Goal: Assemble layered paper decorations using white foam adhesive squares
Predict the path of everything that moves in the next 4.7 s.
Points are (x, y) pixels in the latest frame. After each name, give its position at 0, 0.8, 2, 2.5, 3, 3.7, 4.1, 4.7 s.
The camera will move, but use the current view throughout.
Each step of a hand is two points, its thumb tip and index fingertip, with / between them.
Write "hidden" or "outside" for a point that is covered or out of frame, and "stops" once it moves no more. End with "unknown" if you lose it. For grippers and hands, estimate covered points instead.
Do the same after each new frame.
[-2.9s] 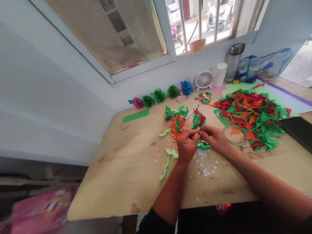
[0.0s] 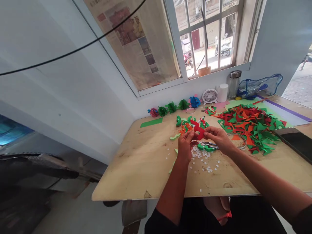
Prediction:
plain red wavy paper cutout: (198, 130) (205, 150) (210, 155) (213, 158) (213, 159) (217, 151) stops
orange wavy cutouts with foam squares: (184, 129) (184, 129) (184, 129) (184, 129) (184, 129) (184, 129) (186, 131) (187, 139)
left hand: (195, 131)/(196, 132) (200, 153)/(202, 149) (210, 165)/(205, 156) (217, 175)/(215, 166) (215, 175)/(214, 168) (193, 149)/(195, 148) (191, 139)/(191, 137) (182, 143)/(183, 137)
right hand: (203, 134)/(204, 136) (206, 157)/(208, 158) (215, 162)/(215, 162) (219, 169)/(218, 168) (216, 169)/(215, 167) (219, 157)/(217, 157) (220, 159)/(218, 158) (220, 160)/(216, 159)

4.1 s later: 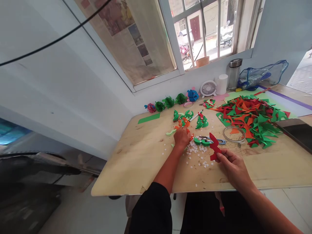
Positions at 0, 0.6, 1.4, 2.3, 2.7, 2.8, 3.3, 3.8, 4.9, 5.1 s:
plain red wavy paper cutout: (214, 147) (214, 148) (214, 147) (221, 144) stops
red wavy cutout with foam squares: (201, 116) (201, 116) (201, 116) (201, 116) (201, 116) (201, 116) (200, 113) (195, 110) (204, 149) (204, 149)
red wavy cutout with foam squares: hidden (183, 131) (188, 137) (202, 147) stops
orange wavy cutouts with foam squares: (183, 125) (185, 134) (182, 130) (183, 127) (187, 141) stops
green wavy cutouts with foam squares: (202, 123) (202, 123) (202, 123) (202, 123) (202, 123) (202, 123) (202, 123) (197, 120) (198, 138) (198, 138)
left hand: (189, 133)/(189, 132) (179, 138)/(180, 132) (185, 144)/(186, 145) (197, 133)/(199, 135) (197, 116)/(200, 113) (198, 115)/(201, 113) (194, 114)/(195, 115) (184, 108)/(187, 108) (194, 127)/(197, 127) (196, 125)/(198, 122)
right hand: (217, 153)/(215, 153) (217, 154)/(213, 154) (217, 154)/(214, 154) (224, 151)/(221, 151) (223, 153)/(219, 154) (223, 153)/(218, 154) (223, 153)/(218, 155) (224, 153)/(220, 154) stops

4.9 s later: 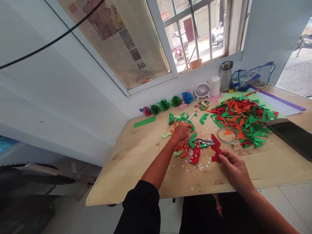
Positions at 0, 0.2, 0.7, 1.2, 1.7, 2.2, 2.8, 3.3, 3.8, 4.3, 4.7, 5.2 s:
plain red wavy paper cutout: (216, 148) (215, 149) (215, 150) (215, 151) (214, 150) (214, 150) (215, 149) (215, 148) (215, 148) (214, 147) (207, 134) (194, 127)
red wavy cutout with foam squares: (196, 153) (196, 153) (196, 153) (196, 153) (196, 153) (196, 153) (196, 153) (196, 153) (196, 153) (193, 155) (186, 137) (189, 129)
left hand: (189, 129)/(192, 129) (191, 128)/(194, 125) (185, 124)/(187, 121) (190, 125)/(187, 124) (195, 122)/(195, 119) (190, 126)/(193, 124) (173, 139)/(174, 135) (185, 147)/(187, 145) (203, 159)/(200, 157) (195, 152)/(193, 154) (189, 137)/(187, 134) (188, 127)/(186, 127)
right hand: (218, 155)/(216, 155) (218, 155)/(215, 156) (218, 158)/(215, 157) (217, 158)/(214, 159) (217, 156)/(213, 158) (217, 156)/(214, 158) (217, 156)/(216, 157) (217, 155)/(216, 156) (217, 155)/(216, 155) (216, 154)/(215, 154) (209, 140)/(210, 141) (196, 133)/(196, 133)

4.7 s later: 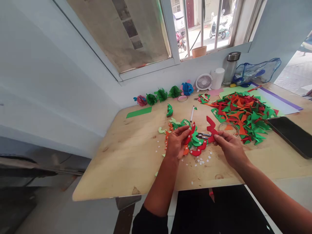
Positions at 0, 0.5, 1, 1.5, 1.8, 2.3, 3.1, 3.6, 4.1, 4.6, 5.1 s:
plain red wavy paper cutout: (212, 129) (198, 122) (199, 123) (201, 122) (199, 125) (198, 126) stops
red wavy cutout with foam squares: (191, 133) (193, 124) (195, 126) (195, 123) (197, 123) (196, 125) (196, 125) stops
left hand: (193, 132)/(189, 129) (191, 122)/(188, 121) (195, 125)/(194, 126) (192, 124)/(192, 127) (195, 124)/(193, 127) (194, 124)/(193, 127) (194, 124)/(192, 128) (194, 124)/(192, 127) (194, 125)/(194, 123) stops
right hand: (213, 136)/(213, 137) (201, 129)/(199, 128) (201, 130)/(200, 129) (203, 127)/(202, 129) (201, 129)/(199, 131) (200, 131)/(198, 133) (199, 132)/(198, 134) (200, 132)/(198, 133) (200, 132)/(198, 133) (198, 133)/(197, 134) (199, 132)/(197, 135)

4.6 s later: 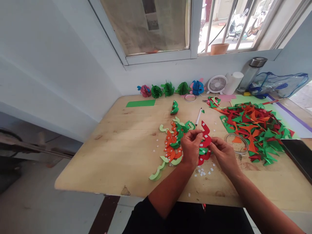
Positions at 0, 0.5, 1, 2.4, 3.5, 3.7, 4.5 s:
plain red wavy paper cutout: (206, 135) (205, 136) (206, 136) (202, 140) (201, 142) (202, 140) (215, 132)
red wavy cutout with foam squares: (205, 135) (205, 135) (205, 135) (202, 139) (200, 142) (201, 140) (215, 132)
left hand: (203, 134)/(202, 132) (202, 134)/(202, 133) (203, 134)/(202, 132) (203, 134)/(196, 129) (192, 131)/(192, 128) (193, 130)/(192, 126) (215, 142)/(211, 143)
right hand: (207, 143)/(204, 143) (208, 143)/(205, 145) (208, 141)/(207, 148) (205, 145)/(204, 151) (203, 147)/(206, 155) (205, 145)/(206, 153) (217, 138)/(214, 142)

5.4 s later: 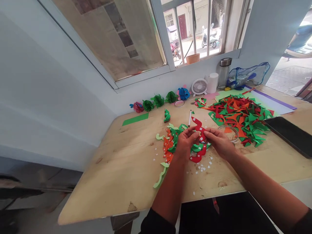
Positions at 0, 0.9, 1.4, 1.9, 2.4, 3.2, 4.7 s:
plain red wavy paper cutout: (199, 127) (196, 132) (196, 133) (196, 133) (194, 132) (196, 131) (199, 128)
red wavy cutout with foam squares: (199, 127) (196, 132) (196, 133) (196, 133) (194, 132) (196, 131) (199, 128)
left hand: (200, 133)/(198, 129) (203, 136)/(200, 132) (201, 133)/(198, 135) (197, 132)/(196, 135) (195, 131)/(193, 133) (203, 134)/(201, 135) (198, 131)/(197, 131)
right hand: (204, 133)/(203, 136) (201, 136)/(199, 138) (200, 135)/(199, 139) (199, 139)/(203, 143) (198, 140)/(201, 144) (201, 135)/(201, 139) (203, 132)/(202, 135)

